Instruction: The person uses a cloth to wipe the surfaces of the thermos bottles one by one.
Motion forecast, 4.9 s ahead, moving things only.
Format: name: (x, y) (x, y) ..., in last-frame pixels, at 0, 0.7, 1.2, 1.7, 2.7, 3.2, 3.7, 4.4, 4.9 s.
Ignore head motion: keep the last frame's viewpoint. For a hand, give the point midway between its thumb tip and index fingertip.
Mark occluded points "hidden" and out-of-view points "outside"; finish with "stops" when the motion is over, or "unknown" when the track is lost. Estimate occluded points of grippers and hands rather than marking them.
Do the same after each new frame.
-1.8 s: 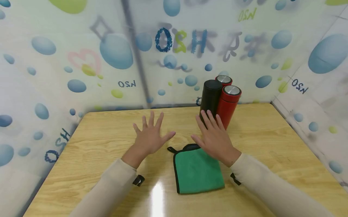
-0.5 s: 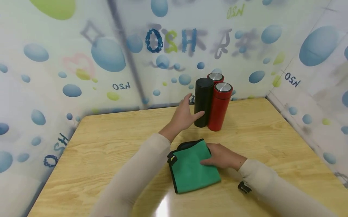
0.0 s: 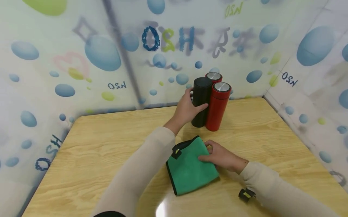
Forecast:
black thermos bottle: (201, 102) (195, 104) (169, 117) (171, 132) (173, 136) stops
green cloth with black trim: (192, 166) (192, 169) (209, 142) (196, 129) (195, 135) (194, 136) (196, 135) (195, 136) (194, 137)
left hand: (198, 95) (193, 94) (169, 108) (171, 125) (173, 132) stops
right hand: (197, 153) (192, 159) (207, 132) (192, 127) (182, 141) (181, 138) stops

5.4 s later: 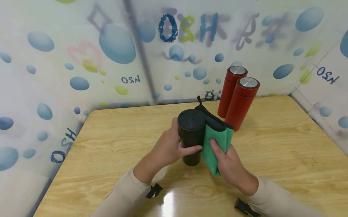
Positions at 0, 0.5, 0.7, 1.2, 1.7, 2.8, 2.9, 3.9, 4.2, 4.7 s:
black thermos bottle: (191, 137) (191, 138) (191, 138) (192, 139) (192, 139) (193, 139) (193, 139) (193, 143) stops
left hand: (191, 133) (191, 134) (191, 134) (192, 134) (193, 134) (193, 136) (194, 136) (195, 137) stops
right hand: (203, 141) (201, 142) (203, 142) (204, 142) (205, 146) (209, 147) (209, 147) (201, 151) (201, 151) (201, 144)

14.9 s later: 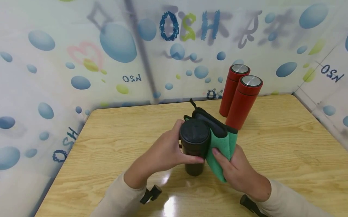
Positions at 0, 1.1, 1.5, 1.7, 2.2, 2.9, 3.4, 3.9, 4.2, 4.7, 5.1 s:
black thermos bottle: (195, 147) (199, 146) (198, 147) (197, 147) (195, 150) (193, 148) (194, 148) (196, 146) (191, 144) (178, 145) (175, 148)
green cloth with black trim: (221, 144) (225, 141) (222, 143) (221, 145) (217, 148) (215, 149) (218, 147) (222, 141) (224, 141) (215, 140) (210, 138)
right hand: (205, 146) (210, 148) (207, 150) (204, 148) (202, 150) (201, 152) (207, 142) (214, 137) (218, 137) (207, 136) (203, 139)

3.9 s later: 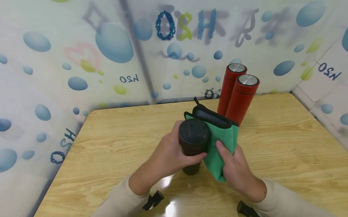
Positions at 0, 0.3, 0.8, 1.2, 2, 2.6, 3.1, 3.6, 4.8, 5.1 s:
black thermos bottle: (193, 146) (188, 144) (175, 145) (172, 148) (172, 150) (177, 143) (171, 139) (165, 142) (133, 111) (131, 110)
green cloth with black trim: (219, 141) (220, 141) (212, 140) (207, 138) (208, 139) (211, 141) (206, 143) (204, 148) (215, 168) (208, 178)
left hand: (196, 140) (194, 141) (187, 139) (186, 141) (186, 142) (183, 138) (171, 133) (162, 134) (128, 98) (125, 96)
right hand: (210, 137) (214, 137) (203, 136) (200, 139) (200, 139) (203, 137) (203, 133) (203, 133) (221, 151) (212, 159)

